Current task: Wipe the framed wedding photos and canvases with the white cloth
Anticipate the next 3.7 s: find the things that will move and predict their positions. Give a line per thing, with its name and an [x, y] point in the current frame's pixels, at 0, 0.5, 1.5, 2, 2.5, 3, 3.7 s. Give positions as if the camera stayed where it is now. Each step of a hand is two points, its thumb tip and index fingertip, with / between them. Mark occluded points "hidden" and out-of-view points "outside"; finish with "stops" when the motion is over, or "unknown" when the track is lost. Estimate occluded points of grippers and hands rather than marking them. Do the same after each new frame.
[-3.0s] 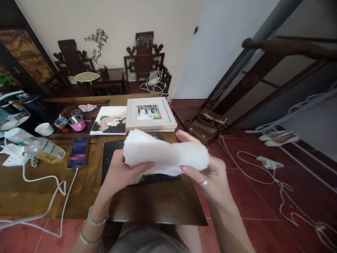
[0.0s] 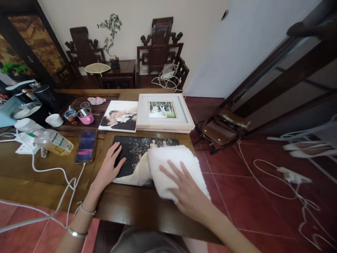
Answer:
white fluffy cloth: [177, 171] [172, 143] [172, 156] [169, 152] [168, 183] [158, 145] [166, 149]
right hand: [179, 195]/[167, 193] [173, 157]/[162, 150] [171, 176]/[160, 171] [170, 169]/[159, 164] [172, 209]/[157, 204] [155, 160]/[144, 152] [160, 160]/[151, 153]

